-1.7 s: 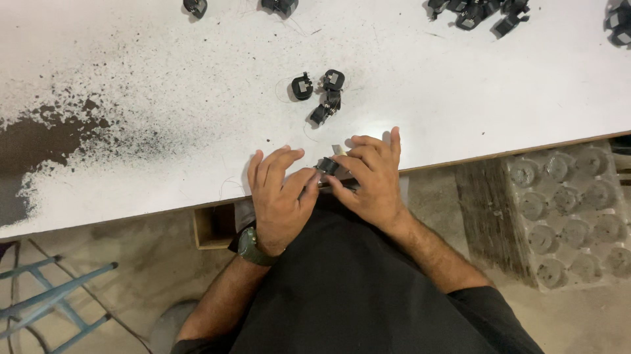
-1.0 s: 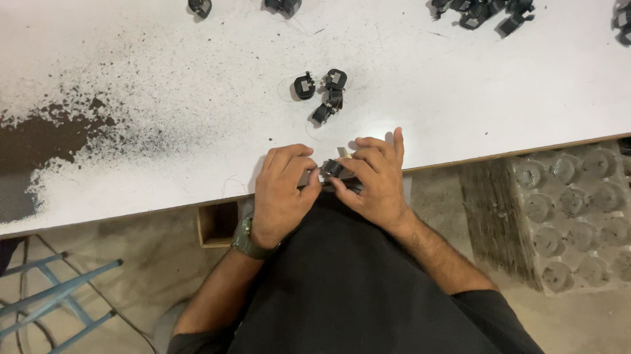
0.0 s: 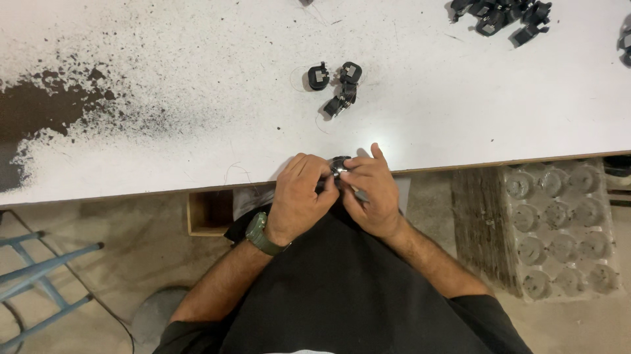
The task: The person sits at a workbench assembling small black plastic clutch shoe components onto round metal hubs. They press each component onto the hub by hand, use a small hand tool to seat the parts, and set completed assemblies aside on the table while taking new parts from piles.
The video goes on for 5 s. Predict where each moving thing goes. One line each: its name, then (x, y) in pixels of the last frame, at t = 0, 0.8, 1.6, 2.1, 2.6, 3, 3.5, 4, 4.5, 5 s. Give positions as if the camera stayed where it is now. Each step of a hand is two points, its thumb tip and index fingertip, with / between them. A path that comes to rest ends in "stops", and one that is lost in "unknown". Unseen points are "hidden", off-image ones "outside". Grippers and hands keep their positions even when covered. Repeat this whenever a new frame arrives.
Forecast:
small black clutch shoe: (340, 165) (346, 151) (456, 27) stops
small black clutch shoe: (334, 106) (334, 106) (330, 103) (329, 157) (336, 154) (337, 154) (335, 154) stops
small hand blade tool with taped handle: (350, 184) (352, 167) (394, 115) (345, 137) (361, 142) (351, 181) (349, 179) (351, 187) (347, 182) (352, 135)
left hand: (330, 178)/(326, 173) (330, 166)/(329, 159) (334, 122)/(321, 93) (324, 171)/(326, 146) (326, 172)/(322, 161) (326, 168)/(324, 161) (325, 169)/(326, 165) (323, 169)/(321, 162) (323, 168)/(325, 162) (317, 163)/(322, 126)
right hand: (343, 183)/(345, 178) (347, 165)/(350, 158) (396, 129)/(387, 122) (335, 170)/(338, 145) (343, 169)/(350, 154) (344, 178)/(348, 170) (341, 177)/(342, 170) (339, 179)/(340, 176) (340, 175)/(338, 172) (340, 168)/(343, 145)

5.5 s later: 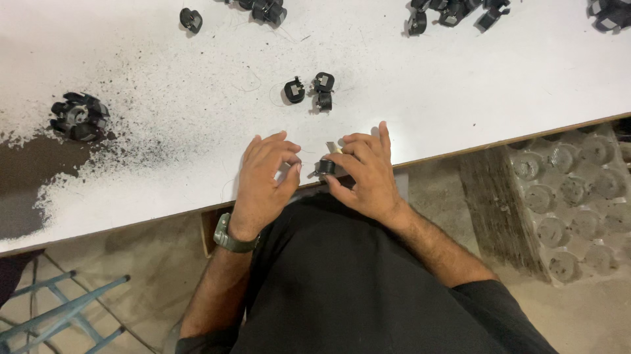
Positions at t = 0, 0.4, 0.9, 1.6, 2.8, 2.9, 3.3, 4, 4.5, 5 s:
small black clutch shoe: (325, 167) (324, 167) (326, 168) (324, 168) (349, 128) (418, 35) stops
small black clutch shoe: (323, 100) (323, 100) (323, 100) (323, 100) (323, 100) (323, 100) (325, 101) (327, 155) (333, 159) (328, 161)
small hand blade tool with taped handle: (334, 149) (333, 151) (337, 154) (338, 153) (372, 147) (396, 109) (332, 165) (347, 134) (347, 144) (354, 154)
left hand: (298, 168)/(297, 165) (310, 182)/(301, 154) (307, 181)/(307, 174) (309, 174)/(307, 165) (328, 180)/(326, 173) (321, 181)/(313, 167) (333, 120)/(325, 83) (313, 173)/(311, 141) (323, 170)/(322, 162) (328, 177)/(317, 165)
right hand: (328, 179)/(328, 159) (325, 180)/(327, 160) (324, 180)/(329, 161) (327, 181)/(330, 159) (361, 142)/(361, 135) (386, 115)/(391, 103) (338, 182)/(329, 178) (335, 172)/(340, 145) (336, 172)/(342, 155) (346, 171)/(345, 163)

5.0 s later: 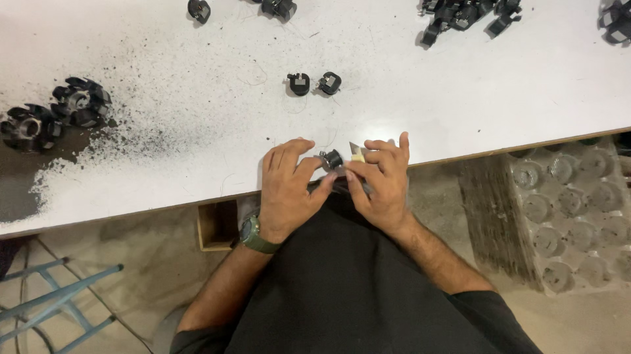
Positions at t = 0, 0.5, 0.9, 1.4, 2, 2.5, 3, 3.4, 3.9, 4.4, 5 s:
small hand blade tool with taped handle: (357, 154) (351, 177) (346, 180) (345, 180) (346, 180) (347, 187) (345, 179) (344, 146) (344, 149) stops
left hand: (329, 176)/(319, 163) (321, 171)/(316, 162) (319, 171)/(316, 161) (318, 172)/(316, 162) (324, 171)/(323, 163) (322, 170)/(319, 163) (318, 173)/(317, 164) (320, 166)/(317, 152) stops
right hand: (347, 171)/(348, 163) (344, 175)/(347, 166) (340, 179)/(342, 170) (338, 178)/(342, 169) (340, 179)/(340, 171) (338, 182)/(340, 179) (337, 177)/(334, 170) (336, 170)/(340, 149) (333, 174)/(338, 156) stops

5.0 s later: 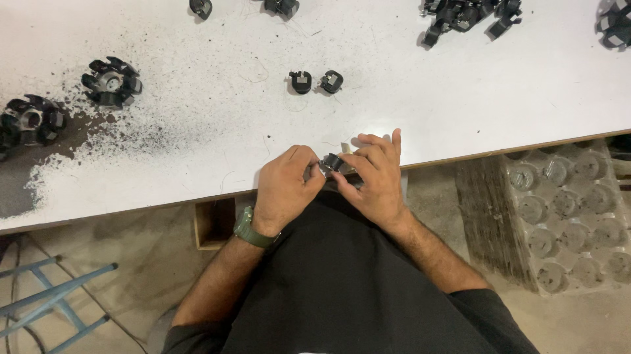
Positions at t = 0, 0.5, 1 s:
small hand blade tool with taped handle: (347, 150) (351, 184) (353, 186)
left hand: (315, 166)/(312, 164) (326, 172)/(319, 172) (329, 175)/(322, 176)
right hand: (335, 175)/(341, 158) (342, 179)/(344, 174) (344, 180)/(346, 175)

